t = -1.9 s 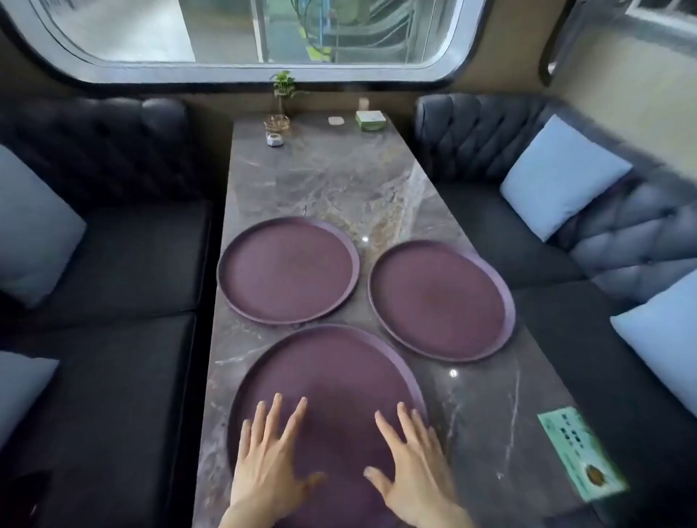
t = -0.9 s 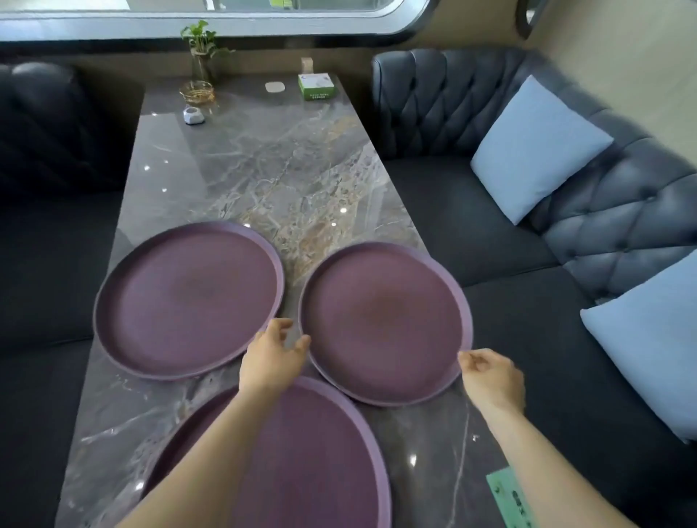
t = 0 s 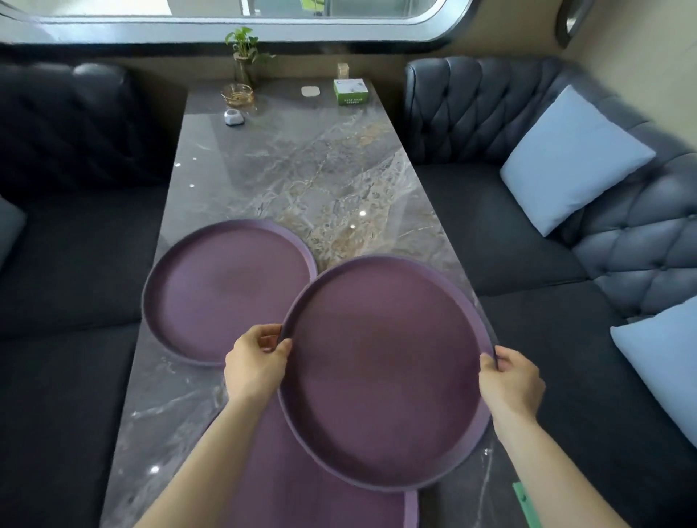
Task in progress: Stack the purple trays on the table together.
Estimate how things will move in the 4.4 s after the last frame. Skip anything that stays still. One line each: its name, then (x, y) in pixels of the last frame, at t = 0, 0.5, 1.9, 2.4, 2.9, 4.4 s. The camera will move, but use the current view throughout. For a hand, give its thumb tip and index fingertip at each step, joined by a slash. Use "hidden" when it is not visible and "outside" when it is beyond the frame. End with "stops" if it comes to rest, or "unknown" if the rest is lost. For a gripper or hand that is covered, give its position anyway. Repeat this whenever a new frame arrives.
round purple tray: (387, 371) (312, 485) (329, 466) (335, 463) (335, 463) hidden
round purple tray: (227, 290) (227, 290) (227, 290) (227, 290) (230, 292) (295, 504)
left hand: (287, 339)/(282, 330) (169, 517)/(168, 491) (182, 491)/(173, 480) (167, 371)/(153, 379) (162, 300)/(147, 309) (178, 490)/(176, 470)
right hand: (486, 356)/(492, 349) (413, 505)/(410, 481) (414, 494)/(413, 469) (364, 367)/(369, 360) (288, 260)/(307, 244) (409, 481)/(414, 475)

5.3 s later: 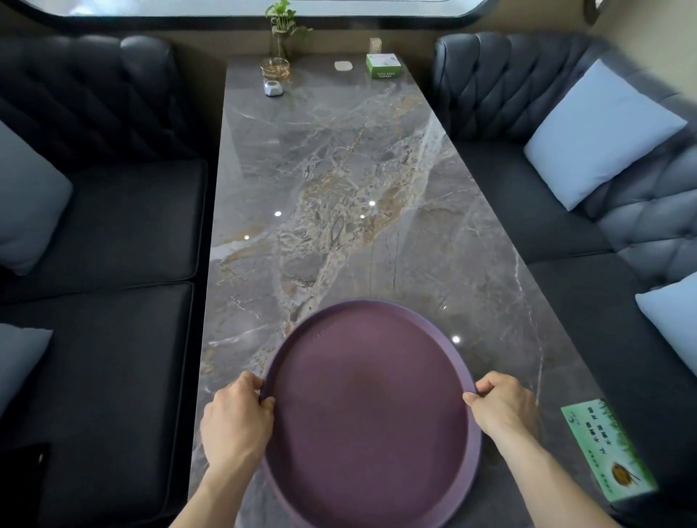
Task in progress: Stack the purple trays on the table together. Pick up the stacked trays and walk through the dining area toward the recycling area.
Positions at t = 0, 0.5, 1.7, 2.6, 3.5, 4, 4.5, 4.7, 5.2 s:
round purple tray: (369, 416) (371, 415) (318, 295) outside hidden hidden hidden hidden hidden
left hand: (270, 394)/(263, 385) (269, 395)/(259, 386) (166, 271)/(163, 274) outside unknown
right hand: (469, 393)/(476, 395) (469, 393)/(479, 399) (449, 252)/(465, 256) outside unknown

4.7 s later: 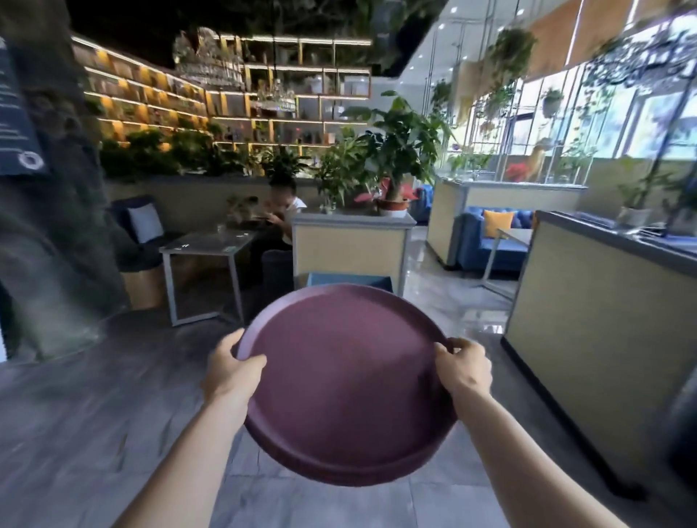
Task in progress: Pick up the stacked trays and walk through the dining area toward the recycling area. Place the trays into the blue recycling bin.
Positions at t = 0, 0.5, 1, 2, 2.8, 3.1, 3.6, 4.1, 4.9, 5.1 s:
round purple tray: (346, 379) (386, 342) (358, 298) (343, 264) (350, 292) (350, 296) stops
left hand: (262, 356)/(243, 329) (321, 319)/(305, 298) (311, 283)/(299, 269) (316, 253)/(306, 249) (323, 287)/(321, 288) (323, 292)/(322, 293) stops
right hand: (439, 347)/(442, 344) (459, 320)/(463, 319) (409, 282)/(414, 283) (377, 257)/(381, 259) (379, 287)/(381, 287) (380, 292)/(379, 292) stops

